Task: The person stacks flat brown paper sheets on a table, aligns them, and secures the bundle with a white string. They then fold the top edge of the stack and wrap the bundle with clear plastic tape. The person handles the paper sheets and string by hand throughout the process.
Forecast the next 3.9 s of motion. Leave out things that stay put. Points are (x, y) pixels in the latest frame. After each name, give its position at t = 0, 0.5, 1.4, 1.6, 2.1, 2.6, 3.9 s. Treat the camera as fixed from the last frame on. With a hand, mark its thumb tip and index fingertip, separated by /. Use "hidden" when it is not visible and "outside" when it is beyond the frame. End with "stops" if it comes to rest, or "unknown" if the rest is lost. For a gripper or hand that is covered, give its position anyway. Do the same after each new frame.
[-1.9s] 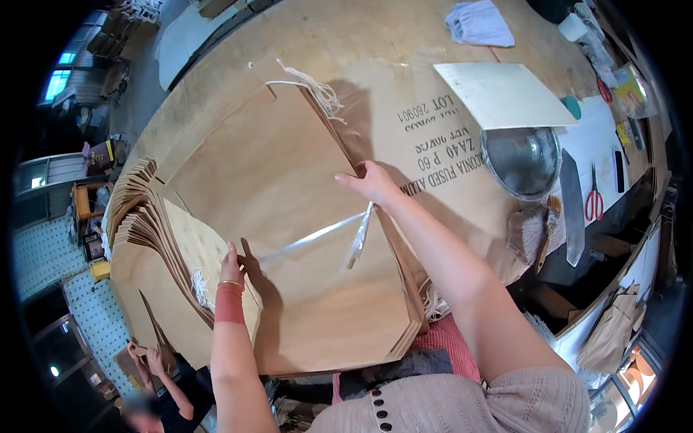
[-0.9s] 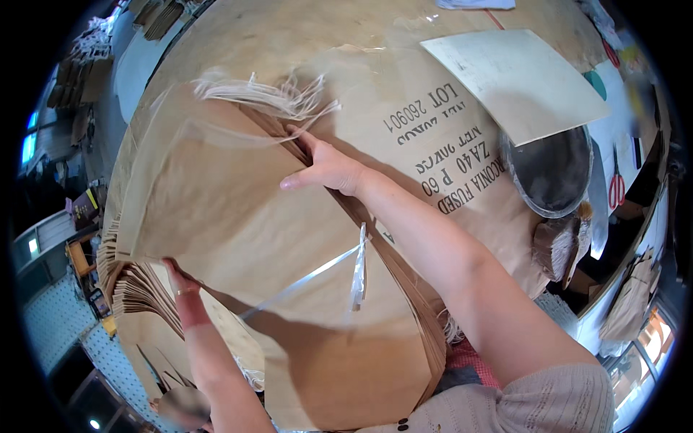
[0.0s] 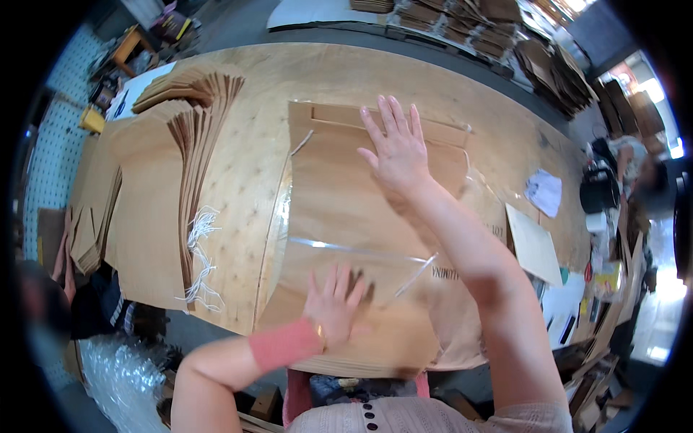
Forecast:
left hand: (369, 319)/(358, 271) (350, 356)/(335, 323) (353, 351)/(341, 323) (351, 343)/(338, 317) (315, 316)/(299, 304) (310, 320)/(291, 301) (291, 245)/(275, 243)
right hand: (367, 146)/(373, 109) (357, 129)/(365, 101) (374, 169)/(381, 132) (388, 296)/(400, 268) (434, 312)/(447, 296) (426, 327)/(442, 310) (403, 267)/(421, 256)

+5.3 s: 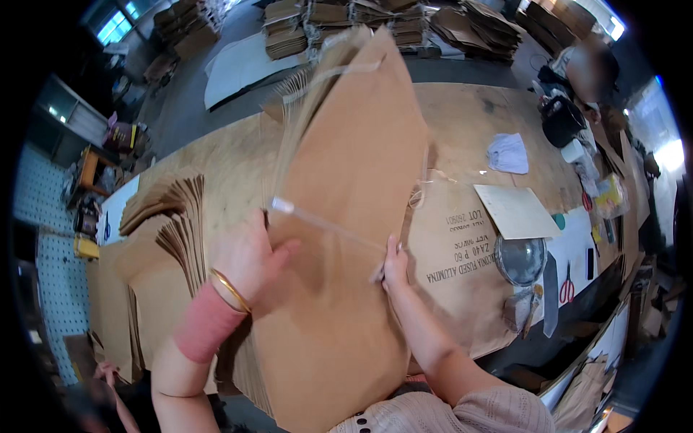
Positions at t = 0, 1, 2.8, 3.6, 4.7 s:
strapped bundle of brown paper bags: (336, 233) (386, 130) (398, 134) stops
left hand: (292, 245)/(260, 229) (320, 196)/(313, 199) (294, 369)/(292, 369) (303, 370)/(315, 349) outside
right hand: (395, 235)/(386, 240) (399, 149)/(405, 139) (427, 359)/(426, 357) outside (352, 402)/(355, 398)

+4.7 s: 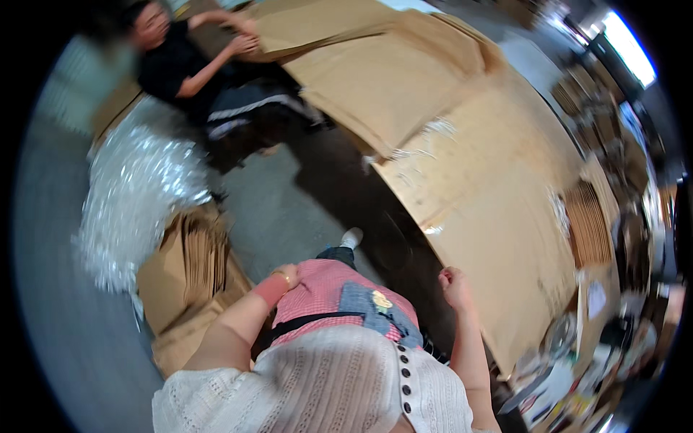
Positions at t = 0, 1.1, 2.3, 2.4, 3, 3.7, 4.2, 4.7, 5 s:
clear plastic strap: hidden (406, 240) (350, 254) (356, 238) (469, 209) (479, 224) (499, 239) (496, 226) (474, 244)
left hand: (301, 275)/(298, 275) (329, 295)/(324, 283) (346, 232)/(352, 236) (348, 200)/(352, 204) (378, 54)/(382, 57) (406, 111)/(405, 112) (472, 153)/(472, 156) (484, 169)/(479, 169) (418, 113)/(415, 102)
right hand: (441, 277)/(442, 278) (384, 269)/(385, 267) (354, 260)/(363, 246) (371, 270)/(376, 259) (511, 324)/(510, 325) (527, 275)/(527, 272) (549, 306)/(550, 307) (524, 292)/(526, 287) (485, 221)/(483, 216)

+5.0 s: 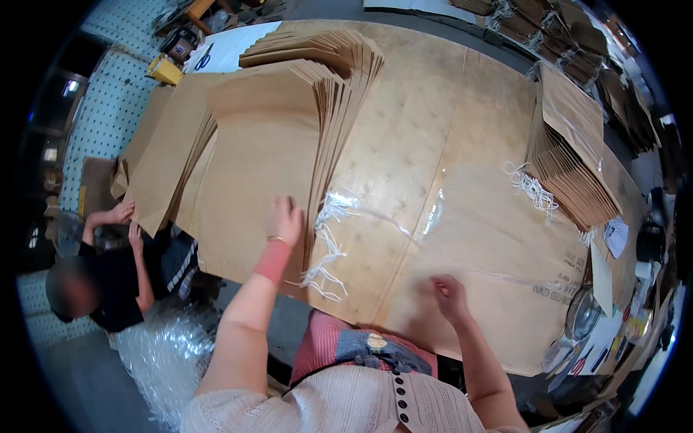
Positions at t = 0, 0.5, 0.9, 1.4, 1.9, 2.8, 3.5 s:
loose stack of brown paper bags: (265, 173) (266, 157) (264, 158) (261, 165) (250, 186) (437, 364) (455, 364)
left hand: (301, 209)/(291, 196) (277, 183)/(256, 170) (274, 188)/(253, 173) (273, 184)/(254, 171) (310, 294)/(298, 256) (385, 247)/(389, 233) (377, 252)/(384, 234)
right hand: (435, 286)/(432, 280) (342, 92)/(346, 90) (343, 77)/(342, 88) (298, 177)/(307, 177) (279, 160)/(308, 165) (512, 365)/(526, 360) (514, 359)/(528, 355)

